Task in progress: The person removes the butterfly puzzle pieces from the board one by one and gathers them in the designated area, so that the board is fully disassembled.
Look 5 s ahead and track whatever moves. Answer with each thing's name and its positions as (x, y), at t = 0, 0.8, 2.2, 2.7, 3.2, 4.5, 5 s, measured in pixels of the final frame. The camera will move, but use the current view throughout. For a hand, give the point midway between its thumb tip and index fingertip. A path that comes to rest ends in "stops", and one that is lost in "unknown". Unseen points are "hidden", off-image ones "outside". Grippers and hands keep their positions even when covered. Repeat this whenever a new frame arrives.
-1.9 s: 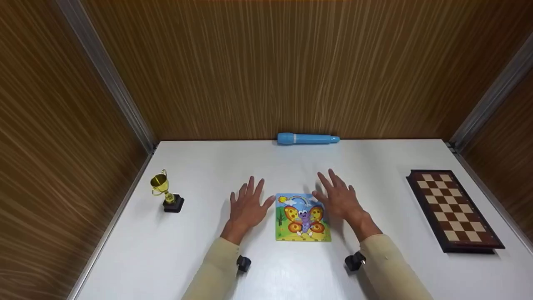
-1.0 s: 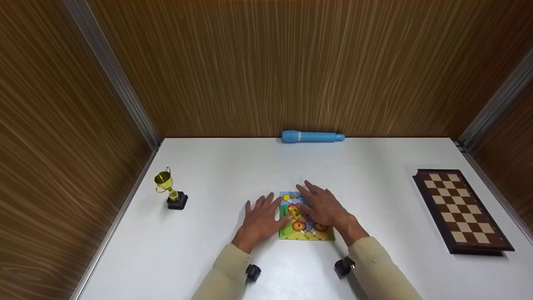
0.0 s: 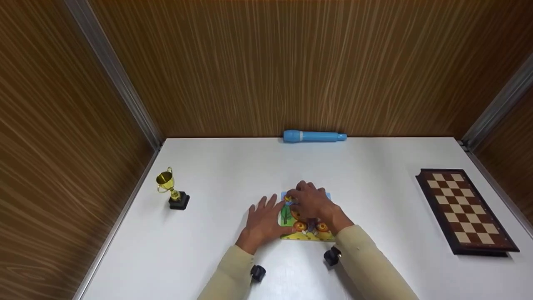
sun corner puzzle piece: (288, 199) (288, 199) (289, 198) (296, 196) (312, 193) (343, 200) (342, 200)
right hand: (292, 199) (291, 200) (294, 196) (302, 191) (317, 189) (349, 193) (346, 190)

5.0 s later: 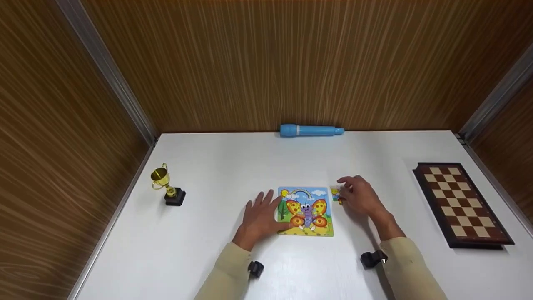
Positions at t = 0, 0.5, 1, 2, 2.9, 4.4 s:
right hand: (343, 184) (322, 186) (301, 193) (299, 197) (300, 197) (303, 190)

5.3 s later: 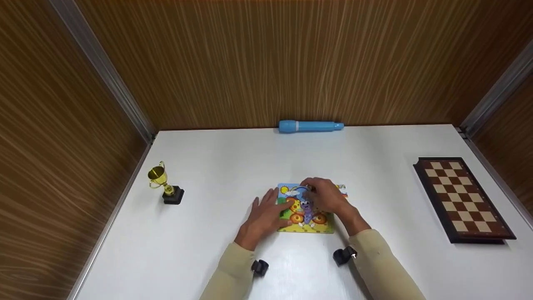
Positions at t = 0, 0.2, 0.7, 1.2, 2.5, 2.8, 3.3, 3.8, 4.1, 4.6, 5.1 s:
blue rainbow puzzle piece: (301, 190) (301, 190) (302, 189) (313, 180) (356, 189) (357, 189) stops
right hand: (306, 188) (306, 187) (308, 183) (317, 176) (365, 183) (364, 185) (355, 181) (332, 182) (318, 190) (314, 195) (316, 195)

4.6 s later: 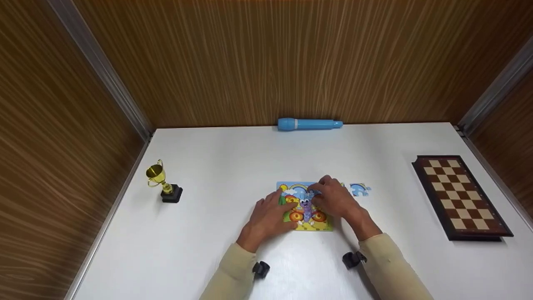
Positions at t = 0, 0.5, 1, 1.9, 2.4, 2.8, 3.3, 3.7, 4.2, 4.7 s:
cloud and wing corner puzzle piece: (313, 188) (313, 189) (313, 188) (326, 186) (349, 187) (371, 184) (380, 188) stops
right hand: (313, 193) (315, 193) (315, 188) (330, 182) (358, 177) (379, 172) (390, 176) (389, 178) (383, 175) (350, 180)

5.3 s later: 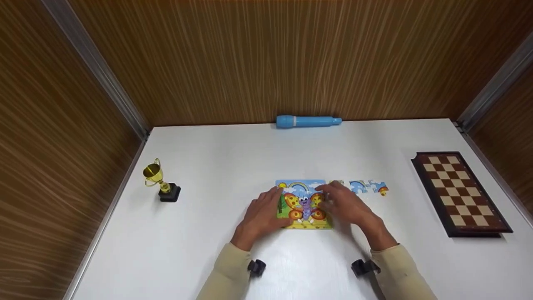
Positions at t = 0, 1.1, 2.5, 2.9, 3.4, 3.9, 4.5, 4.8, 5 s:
right hand: (322, 195) (297, 200) (295, 198) (296, 198) (296, 196) (295, 196) (295, 196) (299, 191) (302, 189)

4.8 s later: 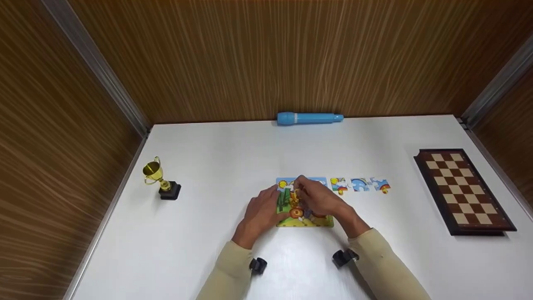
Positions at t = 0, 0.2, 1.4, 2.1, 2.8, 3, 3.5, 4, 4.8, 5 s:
green tree and wing puzzle piece: (290, 197) (293, 193) (345, 198) (342, 200) (346, 200) stops
right hand: (300, 188) (302, 187) (354, 191) (351, 191) (326, 190) (319, 196) (311, 199) stops

